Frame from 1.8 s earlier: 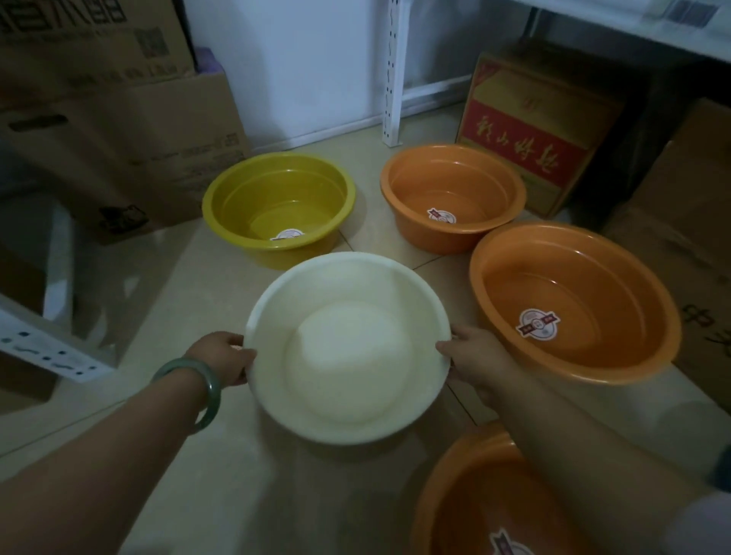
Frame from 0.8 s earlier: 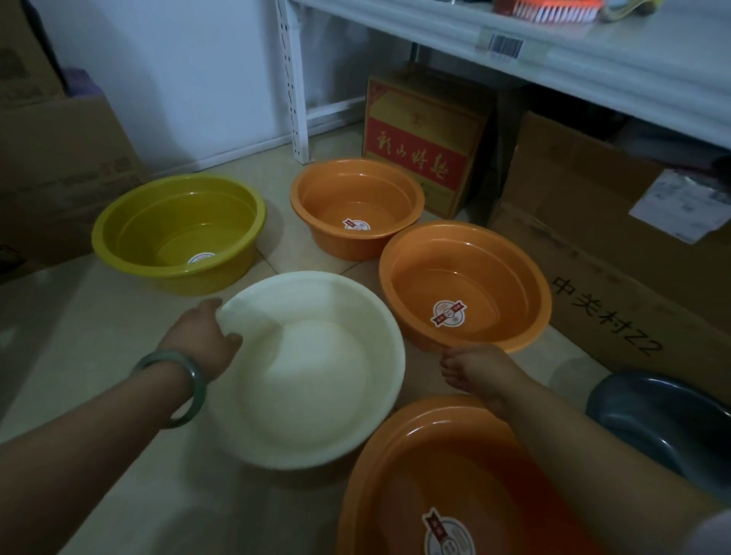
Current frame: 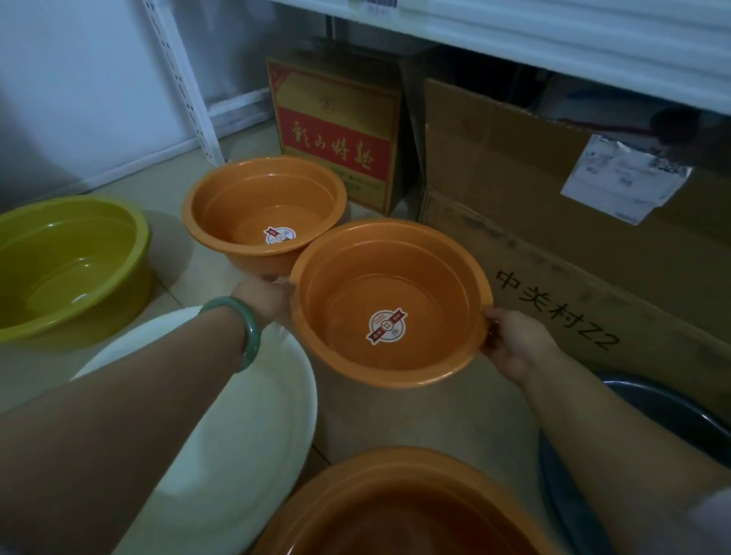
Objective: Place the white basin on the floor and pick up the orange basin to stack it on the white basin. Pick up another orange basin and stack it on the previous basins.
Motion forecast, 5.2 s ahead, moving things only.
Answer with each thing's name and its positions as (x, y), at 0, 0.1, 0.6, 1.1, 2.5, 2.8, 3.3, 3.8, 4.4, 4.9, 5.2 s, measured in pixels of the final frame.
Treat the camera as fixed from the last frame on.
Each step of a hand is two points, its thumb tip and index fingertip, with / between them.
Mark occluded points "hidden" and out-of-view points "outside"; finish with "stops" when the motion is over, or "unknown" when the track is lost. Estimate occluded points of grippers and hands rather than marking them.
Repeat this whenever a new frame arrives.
orange basin: (391, 302) (391, 302) (396, 286) (240, 294) (170, 439) (176, 432) (178, 432) (167, 443) stops
orange basin: (400, 515) (400, 515) (400, 515) (400, 515) (400, 515) (400, 515) (400, 515) (400, 515) outside outside outside
left hand: (295, 284)/(297, 281) (298, 293)/(309, 295) (306, 267)/(299, 262) (78, 284)/(62, 271) (52, 458)/(42, 421) (68, 442)/(59, 412) (66, 464)/(35, 418) (68, 474)/(55, 404) outside outside outside
right hand: (480, 315)/(470, 312) (478, 318)/(468, 315) (504, 305)/(489, 291) (388, 259)/(405, 251) (282, 384)/(294, 353) (290, 374)/(301, 347) (298, 382)/(322, 349) (337, 410)/(350, 362) (468, 525)/(456, 458) outside outside

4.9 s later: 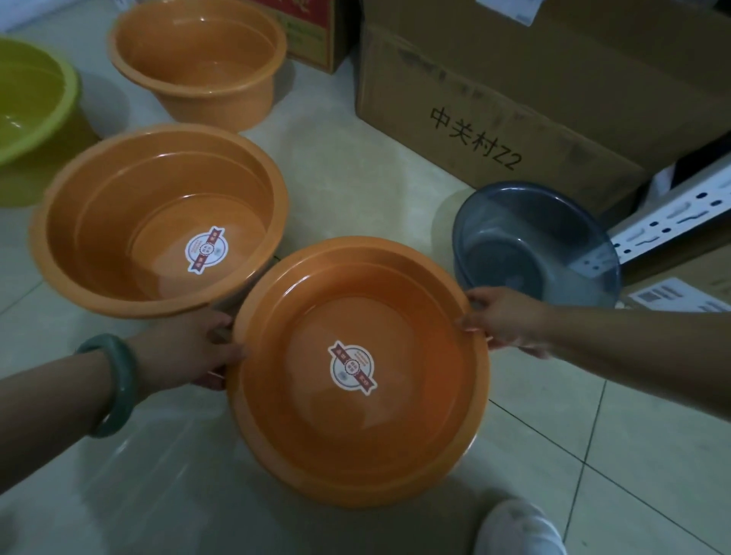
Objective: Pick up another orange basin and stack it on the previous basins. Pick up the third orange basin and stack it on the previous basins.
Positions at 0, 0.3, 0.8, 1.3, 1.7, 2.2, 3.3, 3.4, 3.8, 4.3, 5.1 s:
orange basin: (359, 371) (366, 374) (384, 301) (261, 172) (183, 186) (192, 228) (311, 203) (311, 204) (307, 200) (325, 212) (325, 212)
orange basin: (199, 55) (199, 55) (199, 55) (199, 55) (199, 55) (199, 55) (199, 55) (199, 55) (199, 55) (199, 55) (194, 41)
left hand: (253, 350)/(250, 338) (263, 358)/(254, 353) (255, 282)/(246, 286) (42, 121)/(66, 127) outside (30, 232)/(9, 198) (210, 170)/(193, 150) (207, 170)/(197, 151) (212, 165)/(191, 136) (196, 129)/(177, 129) (132, 49)/(114, 54)
right hand: (454, 325)/(450, 302) (463, 330)/(455, 323) (484, 223)/(467, 224) (360, 69)/(356, 77) (263, 126)/(270, 98) (261, 178)/(253, 156) (392, 172)/(394, 140) (390, 172)/(393, 138) (384, 167)/(389, 131) (359, 102)/(379, 79) (264, 48)/(295, 48)

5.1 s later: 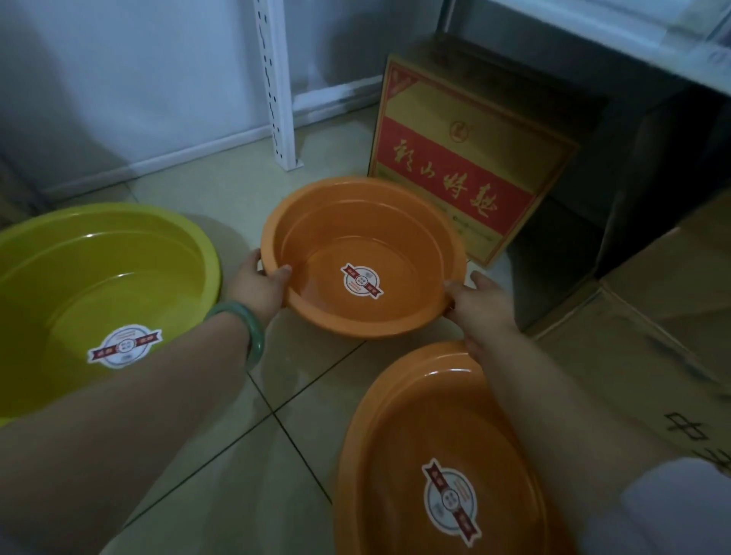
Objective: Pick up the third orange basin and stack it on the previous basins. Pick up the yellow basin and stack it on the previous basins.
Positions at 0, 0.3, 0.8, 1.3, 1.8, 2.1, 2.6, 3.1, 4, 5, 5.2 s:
orange basin: (363, 256) (361, 255) (390, 243) (567, 408) outside (515, 547) (490, 532) (485, 525) (401, 417) (381, 381) (381, 381)
yellow basin: (97, 303) (97, 303) (97, 303) (97, 303) (97, 303) (97, 303) (97, 303) (97, 303) (97, 303) (84, 313) (83, 315)
left hand: (292, 262)/(266, 247) (282, 272)/(266, 247) (266, 246)/(269, 213) (379, 343)/(394, 266) (389, 490)/(437, 461) (380, 500)/(381, 429) (378, 474)/(387, 438) (372, 462)/(387, 424) (280, 390)/(272, 349) outside outside
right hand: (446, 281)/(475, 272) (451, 290)/(468, 272) (522, 263)/(517, 253) outside outside outside/(674, 501) outside/(671, 495) outside/(652, 489) (509, 429)/(540, 378) (188, 299)/(219, 249) (203, 309)/(235, 263)

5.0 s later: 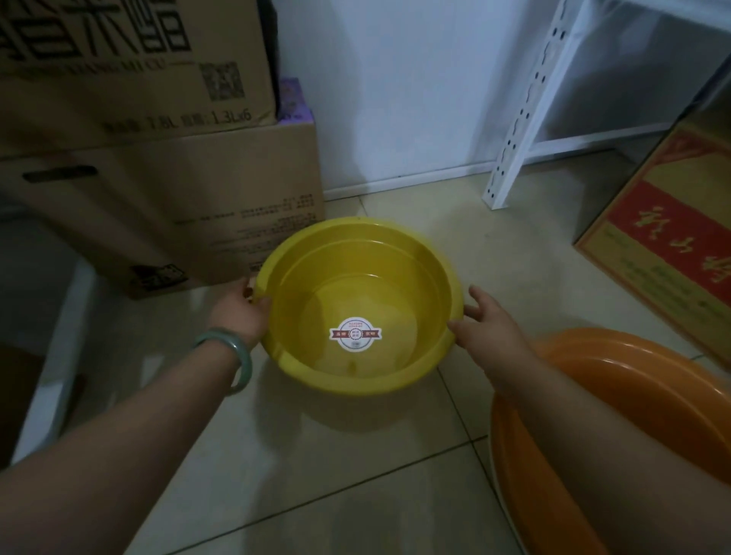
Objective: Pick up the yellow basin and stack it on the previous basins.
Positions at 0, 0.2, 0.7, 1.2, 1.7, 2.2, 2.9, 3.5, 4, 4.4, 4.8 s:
yellow basin: (359, 304) (361, 307) (455, 291) outside (711, 501) (655, 496) (676, 515) outside outside stops
left hand: (268, 292)/(250, 277) (267, 291)/(274, 296) (330, 246)/(329, 232) (589, 273)/(592, 253) (582, 393)/(569, 350) (542, 399)/(529, 347) (565, 413)/(551, 359) (726, 508)/(679, 423) outside outside outside
right hand: (449, 320)/(472, 281) (463, 333)/(482, 297) (604, 316)/(601, 304) outside outside outside outside outside outside unknown

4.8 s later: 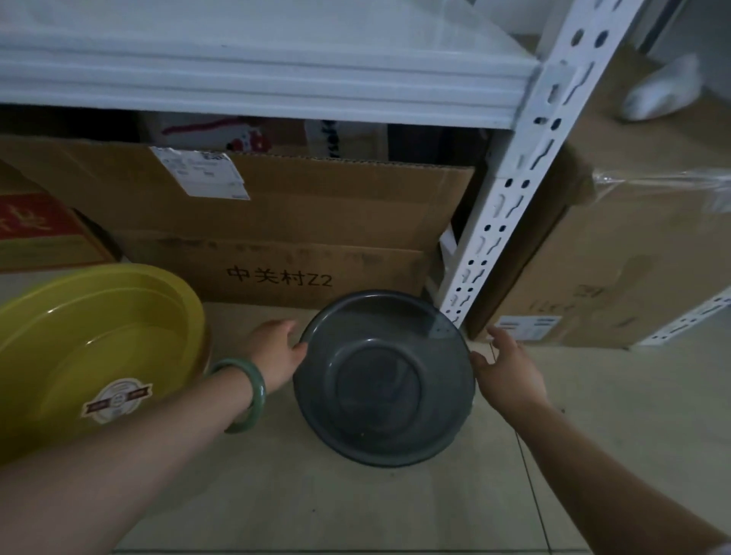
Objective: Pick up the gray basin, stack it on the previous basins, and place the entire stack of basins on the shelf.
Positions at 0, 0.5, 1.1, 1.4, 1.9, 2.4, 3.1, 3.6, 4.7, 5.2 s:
yellow basin: (91, 360) (91, 360) (91, 360) (91, 360) (91, 360) (91, 360) (80, 378) (73, 380) outside outside
translucent gray basin: (384, 379) (364, 365) (125, 315) outside (44, 365) (53, 381) (69, 375) (66, 375) outside outside
left hand: (308, 340)/(296, 316) (281, 341)/(270, 332) outside outside outside outside outside outside outside unknown
right hand: (470, 352)/(489, 329) (443, 344)/(444, 339) (269, 278)/(278, 293) (149, 284)/(157, 291) (158, 327)/(157, 315) (155, 337)/(167, 292) (158, 335)/(202, 293) (180, 324)/(184, 336) (109, 317)/(105, 335) outside

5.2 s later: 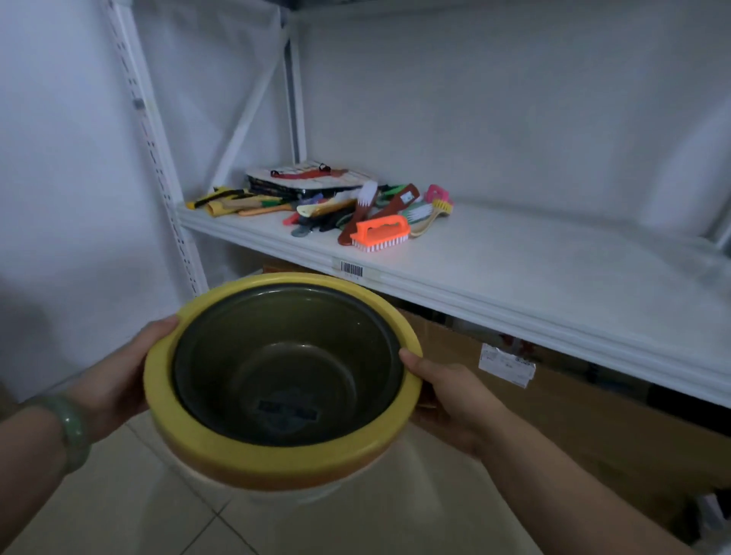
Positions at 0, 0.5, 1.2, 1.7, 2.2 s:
white basin: (280, 486) (351, 296) (586, 293) (585, 263) (565, 248)
orange basin: hidden (353, 260) (593, 263) (590, 241) (575, 227)
yellow basin: (283, 375) (404, 41) (713, 122) (676, 108) (636, 94)
translucent gray basin: (288, 364) (360, 161) (605, 190) (605, 179) (598, 167)
left hand: (178, 309)/(203, 322) (227, 84)/(252, 129) (485, 173)/(491, 168) (503, 152)/(505, 167) (502, 166)/(506, 171)
right hand: (399, 353)/(390, 373) (507, 157)/(489, 181) outside/(713, 213) outside/(725, 202) (700, 200)/(717, 205)

